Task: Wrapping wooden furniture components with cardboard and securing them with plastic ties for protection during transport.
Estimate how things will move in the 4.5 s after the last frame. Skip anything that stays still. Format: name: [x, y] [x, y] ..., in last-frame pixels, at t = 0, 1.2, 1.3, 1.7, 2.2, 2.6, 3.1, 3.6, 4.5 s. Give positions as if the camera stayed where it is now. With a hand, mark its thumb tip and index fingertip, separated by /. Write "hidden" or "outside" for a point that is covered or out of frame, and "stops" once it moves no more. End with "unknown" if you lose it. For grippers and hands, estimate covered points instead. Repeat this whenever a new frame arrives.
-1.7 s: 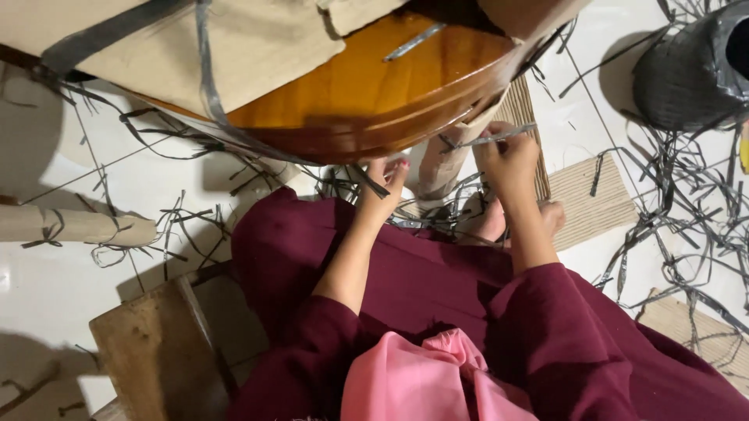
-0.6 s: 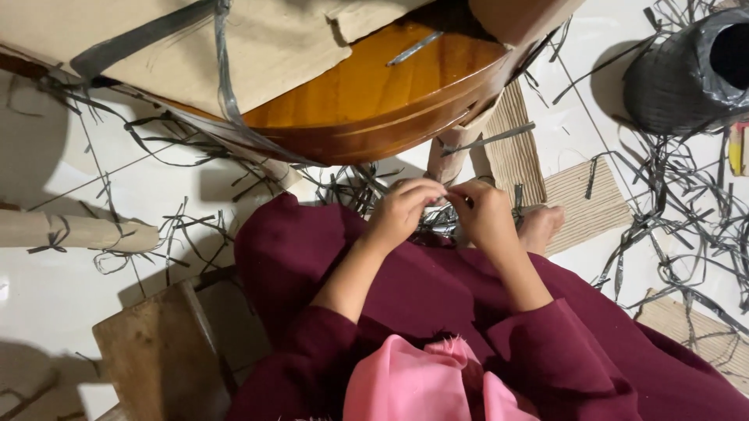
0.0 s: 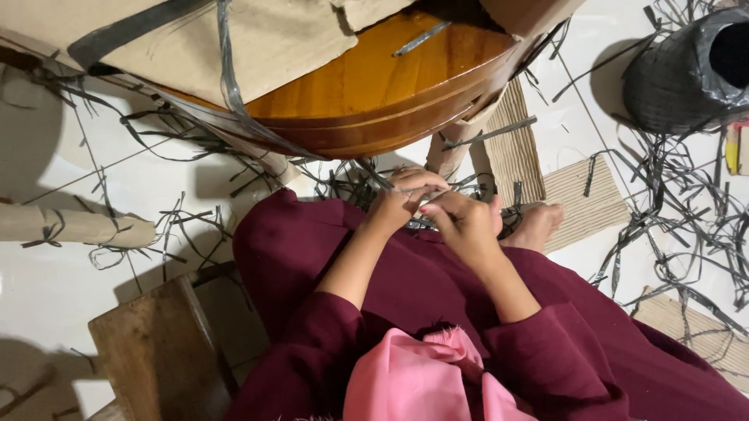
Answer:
short black plastic tie: [431, 194] [434, 186] [428, 189] [435, 182] [426, 185] [441, 172] [439, 166] [441, 174] [431, 173]
left hand: [436, 185]/[447, 186] [433, 183]/[432, 187] [423, 181]/[423, 182] [402, 167]/[406, 168] [405, 162]/[402, 162] [394, 160]/[383, 162] [429, 167]/[430, 167] [425, 174]/[443, 172] [427, 174]/[432, 173]
right hand: [425, 209]/[429, 212] [434, 192]/[436, 190] [433, 194]/[435, 192] [449, 190]/[450, 192] [431, 199]/[430, 202] [463, 176]/[457, 184] [453, 172]/[449, 177] [445, 179]/[438, 187] [436, 180]/[440, 182]

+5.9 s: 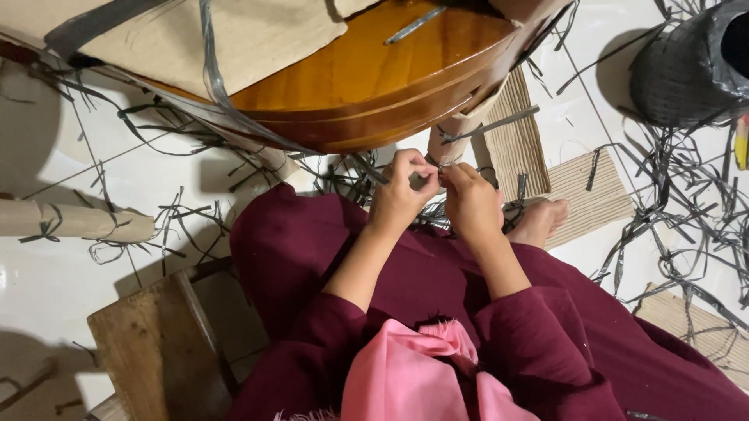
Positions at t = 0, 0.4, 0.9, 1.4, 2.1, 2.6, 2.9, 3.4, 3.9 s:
short black plastic tie: [437, 167] [441, 166] [452, 169] stops
long black plastic tie strand: hidden hidden [437, 213] [426, 202] [442, 212] [452, 208] [472, 195] [484, 204] [465, 195]
left hand: [435, 173]/[425, 167] [424, 164]/[412, 164] [409, 200]/[411, 191] [416, 202]/[419, 205] [413, 194]/[415, 202] [408, 196]/[411, 191] [451, 213]/[453, 197] [447, 207]/[450, 205] [431, 209]/[425, 193]
right hand: [450, 176]/[443, 176] [469, 177]/[461, 179] [463, 211]/[458, 207] [430, 207]/[434, 201] [475, 224]/[474, 221] [497, 225]/[499, 217] [503, 210]/[504, 186] [516, 180]/[512, 166] [508, 209]/[499, 209]

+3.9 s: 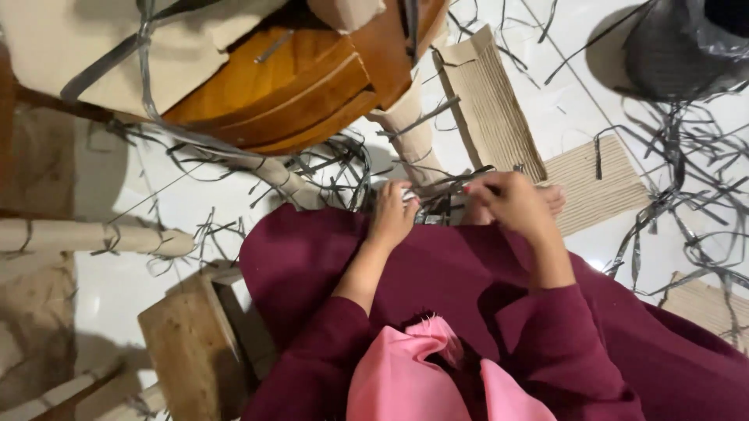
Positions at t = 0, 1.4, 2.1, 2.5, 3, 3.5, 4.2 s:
long black plastic tie strand: [442, 184] [432, 163] [439, 201] [434, 195] [430, 193] [421, 189] [435, 198]
left hand: [417, 201]/[411, 186] [402, 167]/[403, 144] [420, 197]/[419, 197] [427, 187]/[438, 188] [422, 192]/[437, 178] [425, 182]/[427, 179] [432, 194]/[431, 194]
right hand: [477, 194]/[470, 194] [464, 140]/[459, 141] [461, 182]/[460, 180] [437, 210]/[432, 205] [425, 199]/[427, 189] [426, 194]/[417, 195] [433, 205]/[431, 201]

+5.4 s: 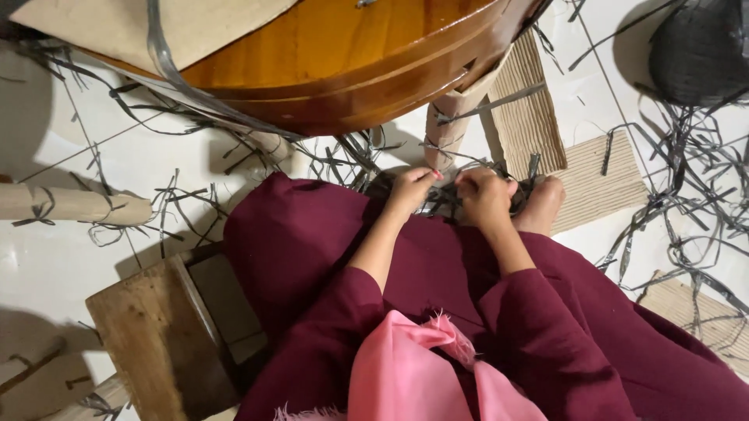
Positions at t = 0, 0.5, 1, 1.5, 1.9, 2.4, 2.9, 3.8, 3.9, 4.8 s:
left hand: [438, 176]/[438, 177] [442, 178]/[439, 172] [447, 179]/[442, 172] [443, 183]/[440, 176] [442, 181]/[442, 174] [440, 175]/[437, 174] [440, 178]/[439, 176] [440, 183]/[443, 175] [441, 183]/[449, 175] [427, 170]/[423, 168]
right hand: [464, 184]/[460, 182] [444, 199]/[444, 195] [450, 180]/[454, 174] [446, 187]/[447, 183] [442, 189]/[442, 186] [442, 184]/[446, 179] [446, 177]/[449, 172] [448, 179]/[455, 170] [446, 178]/[455, 168] [465, 170]/[470, 161]

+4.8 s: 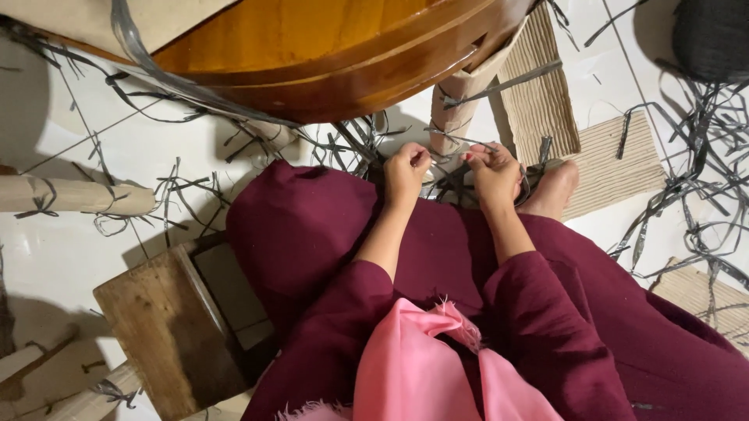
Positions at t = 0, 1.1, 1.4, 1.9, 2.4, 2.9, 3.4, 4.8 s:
wooden chair with cardboard-covered round seat: [287, 33] [287, 33] [287, 33] [287, 33] [287, 33] [287, 33] [287, 33] outside
long black plastic tie strand: [447, 157] [467, 146] [458, 159] [461, 155] [473, 169] [474, 148] [455, 171] hidden
left hand: [429, 155]/[425, 153] [433, 186]/[437, 183] [435, 173]/[439, 167] [427, 161]/[431, 161] [436, 169]/[438, 169] [437, 166]/[440, 160] [440, 167]/[448, 156] [367, 154]/[370, 148]
right hand: [469, 154]/[473, 144] [506, 151]/[518, 139] [491, 163]/[474, 144] [502, 142]/[490, 157] [528, 117]/[522, 148] [515, 153]/[508, 142] [472, 189]/[462, 184] [461, 133]/[505, 82]

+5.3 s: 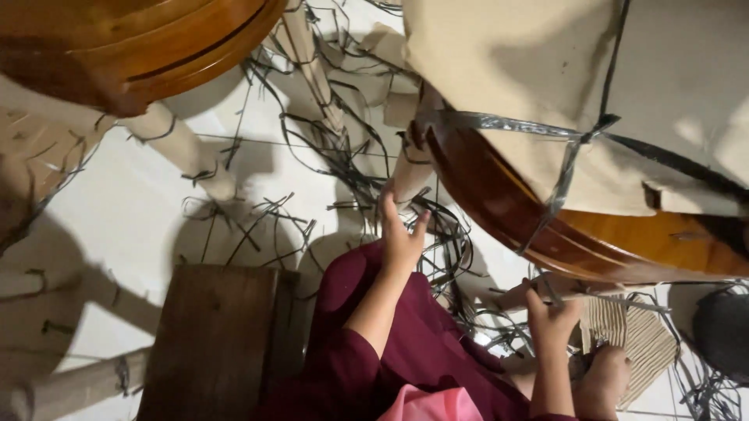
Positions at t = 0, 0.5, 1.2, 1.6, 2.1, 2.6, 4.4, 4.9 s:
wooden chair with cardboard-covered round seat: [591, 146] [579, 130] [545, 81] [574, 75] [542, 92] stops
left hand: [431, 211]/[391, 182] [438, 205]/[404, 176] [454, 248]/[453, 234] [444, 265]/[445, 245] outside outside outside outside
right hand: [533, 291]/[540, 286] [500, 278]/[516, 270] [428, 252]/[457, 232] [445, 274]/[473, 246] outside/[492, 386] [599, 306]/[627, 291] [536, 398]/[554, 392] [544, 357]/[546, 343]

